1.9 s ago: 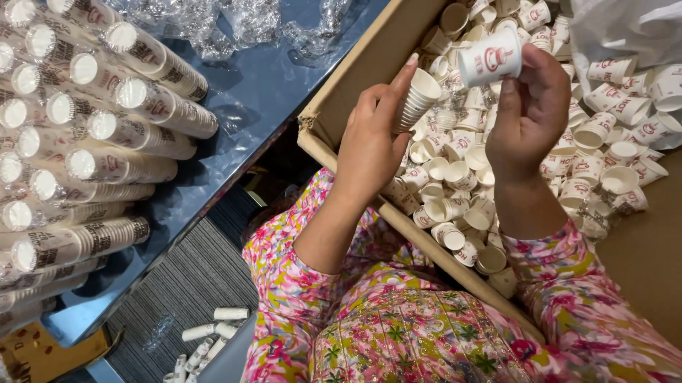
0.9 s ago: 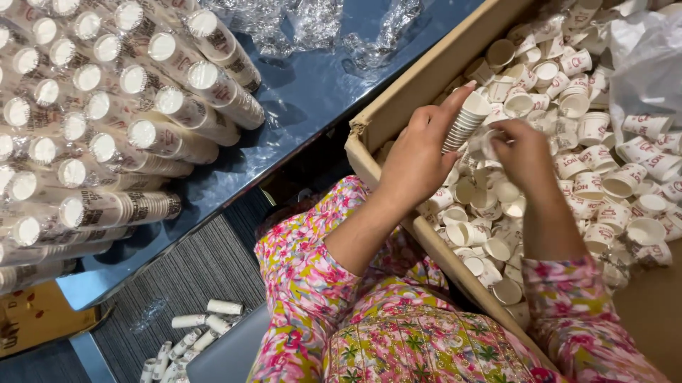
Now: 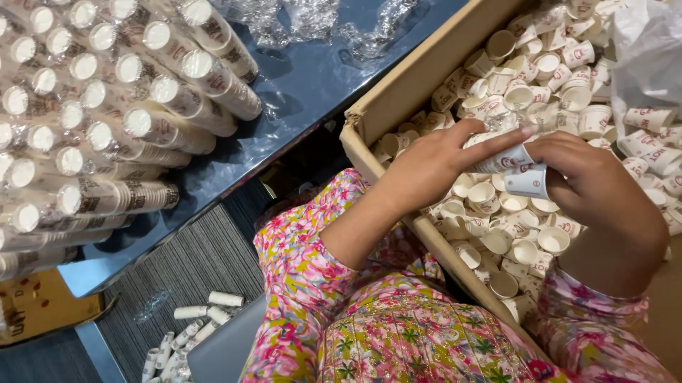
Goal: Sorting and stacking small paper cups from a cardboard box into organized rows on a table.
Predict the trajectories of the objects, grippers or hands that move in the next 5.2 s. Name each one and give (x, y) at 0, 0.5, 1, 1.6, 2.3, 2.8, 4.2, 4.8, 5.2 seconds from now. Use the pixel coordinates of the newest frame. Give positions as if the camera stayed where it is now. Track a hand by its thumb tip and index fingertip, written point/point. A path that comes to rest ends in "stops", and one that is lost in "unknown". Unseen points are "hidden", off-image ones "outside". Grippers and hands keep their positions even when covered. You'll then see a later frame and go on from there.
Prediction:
stack of nested paper cups: (485, 154) (495, 163) (461, 115) (466, 115) (492, 148) (485, 114) (464, 99) (471, 109) (467, 99)
white paper cup with red print: (527, 182) (525, 163) (473, 93) (478, 95) hidden hidden hidden hidden hidden
white paper cup with red print: hidden hidden hidden hidden (515, 145) (509, 99) hidden hidden hidden
white paper cup with red print: hidden hidden hidden hidden hidden hidden hidden (555, 77) (484, 83)
left hand: (459, 157)/(526, 133) (462, 167)/(521, 132) (459, 148)/(459, 74) (460, 147)/(466, 72) (450, 162)/(507, 122) (454, 149)/(477, 90) (448, 137)/(449, 74) (450, 143)/(460, 87) (455, 136)/(444, 82)
right hand: (556, 174)/(528, 149) (544, 155)/(517, 131) (458, 147)/(458, 135) (439, 137)/(434, 129) (536, 135)/(524, 116) (441, 150)/(428, 140) (474, 91)/(480, 79) (582, 94)/(597, 63) (488, 81)/(488, 62)

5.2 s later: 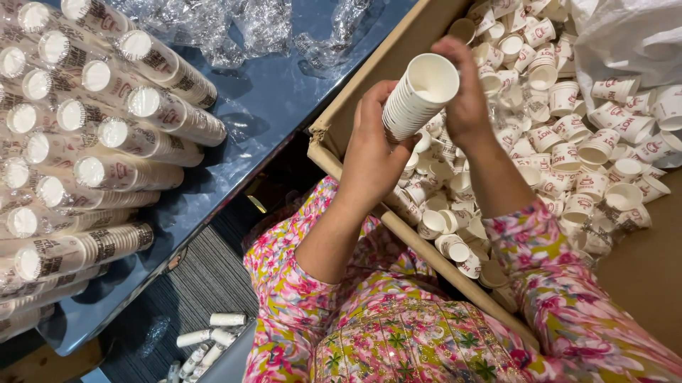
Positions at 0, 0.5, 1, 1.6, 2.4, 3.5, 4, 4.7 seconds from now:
stack of nested paper cups: (418, 98) (427, 95) (416, 88) (418, 89) (443, 101) (482, 70) (274, 151) (213, 260)
clear plastic sleeve: (332, 40) (332, 40) (332, 40) (332, 40) (332, 40) outside (172, 329) (217, 370)
white paper cup with red print: hidden (476, 44) (434, 62) hidden hidden hidden hidden hidden
left hand: (412, 135)/(392, 84) (411, 141)/(403, 79) (409, 130)/(391, 77) (412, 133)/(392, 77) (428, 145)/(413, 92) (310, 36)/outside (264, 282)/(190, 283) (261, 312)/(244, 295)
right hand: (437, 77)/(436, 56) (484, 67)/(497, 49) (484, 70)/(471, 49) (390, 107)/(389, 89) (511, 52)/(473, 29) (458, 104)/(565, 22) (293, 185)/(245, 115) (246, 279)/(187, 255)

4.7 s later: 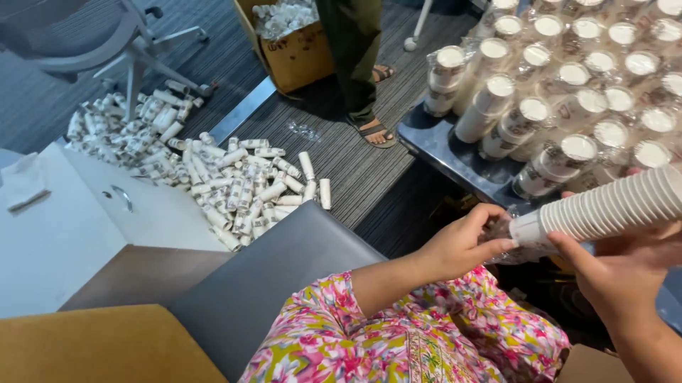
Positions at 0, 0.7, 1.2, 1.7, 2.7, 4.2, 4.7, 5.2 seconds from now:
stack of nested paper cups: (602, 210) (587, 218) (579, 207) (583, 209) (557, 166) (568, 184) stops
clear plastic sleeve: (517, 239) (503, 232) (497, 253) (502, 248) (473, 228) (481, 228) (460, 248) (485, 218)
left hand: (507, 244)/(504, 218) (494, 246)/(495, 212) (488, 252)/(494, 241) (491, 253)/(499, 224) (461, 231)/(453, 222) (478, 245)/(471, 228) (474, 239)/(457, 229) (479, 231)/(475, 218)
right hand: (552, 230)/(627, 192) (546, 241)/(623, 174) (538, 236)/(652, 191) (537, 239)/(667, 196) (521, 194)/(642, 146) (523, 216)/(667, 172) (516, 215)/(642, 165) (521, 215)/(647, 165)

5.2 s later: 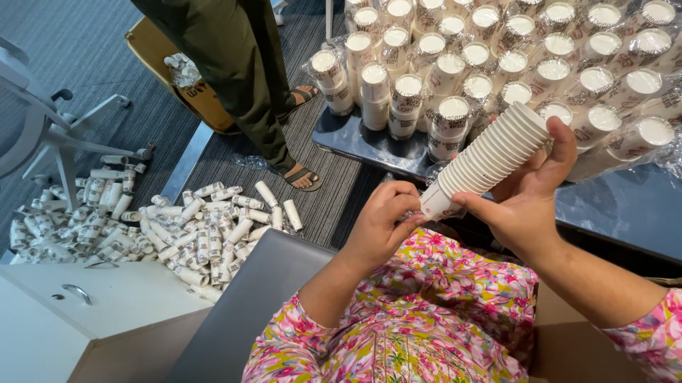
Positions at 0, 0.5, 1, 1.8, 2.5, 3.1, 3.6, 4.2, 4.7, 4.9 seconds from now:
stack of nested paper cups: (485, 162) (479, 177) (446, 178) (442, 188) (441, 192) (447, 190) (439, 200) (427, 189) (419, 195) (415, 199)
clear plastic sleeve: (426, 207) (417, 216) (398, 213) (379, 203) (387, 192) (387, 193) (387, 211) (406, 196) stops
left hand: (423, 221)/(417, 210) (435, 228)/(420, 212) (428, 226)/(400, 170) (418, 218)/(384, 176) (419, 219)/(396, 158) (425, 218)/(411, 174) (427, 218)/(413, 178) (420, 217)/(409, 172) (429, 217)/(407, 176) (435, 217)/(409, 174)
right hand: (458, 197)/(550, 128) (445, 228)/(520, 166) (444, 216)/(491, 159) (430, 219)/(490, 158) (434, 219)/(487, 161) (436, 219)/(493, 166) (435, 234)/(467, 172) (426, 219)/(446, 150) (419, 227)/(424, 161) (418, 234)/(415, 170)

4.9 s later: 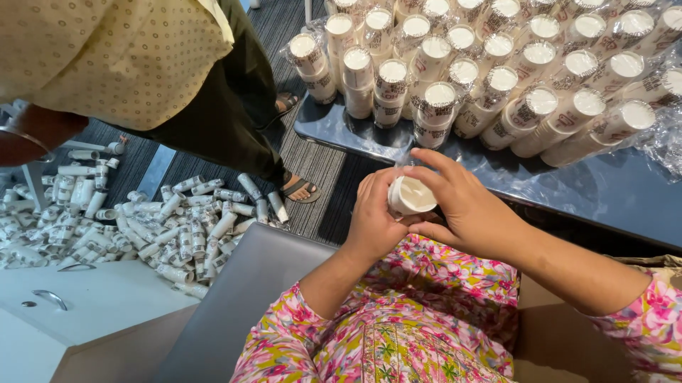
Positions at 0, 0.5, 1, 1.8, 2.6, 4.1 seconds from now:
stack of nested paper cups: (410, 197) (399, 192) (400, 209) (415, 212) (413, 205) (418, 201)
clear plastic sleeve: (403, 197) (396, 189) (400, 211) (415, 218) (412, 210) (419, 206)
left hand: (429, 216)/(404, 171) (422, 208)/(389, 161) (410, 221)/(400, 197) (400, 216)/(402, 180) (415, 205)/(415, 188) (413, 207)/(412, 198)
right hand: (412, 233)/(412, 167) (420, 228)/(412, 183) (426, 223)/(425, 208) (438, 220)/(431, 207) (442, 199)/(441, 187) (428, 205)/(428, 198)

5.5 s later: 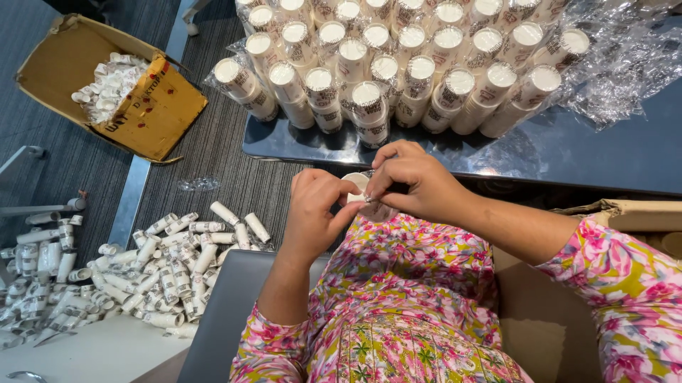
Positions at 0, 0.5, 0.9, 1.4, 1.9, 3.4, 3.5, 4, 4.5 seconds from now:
stack of nested paper cups: (368, 197) (348, 218) (347, 207) (358, 191) (363, 208) (416, 229) (416, 230) (394, 207) (416, 139)
clear plastic sleeve: (370, 200) (348, 218) (347, 207) (354, 189) (360, 203) (414, 225) (415, 225) (393, 202) (415, 141)
left hand: (365, 205)/(353, 195) (354, 213)/(349, 205) (354, 206)/(347, 196) (359, 206)/(335, 175) (360, 219)/(351, 191) (388, 168)/(396, 179) (385, 167)/(394, 166) (419, 208)/(384, 177) (413, 160)/(393, 131)
right hand: (381, 202)/(380, 197) (372, 215)/(370, 198) (372, 212)/(368, 201) (371, 208)/(375, 197) (376, 228)/(378, 214) (402, 173)/(399, 153) (395, 165)/(394, 155) (387, 137)/(382, 142) (613, 201)/(591, 180)

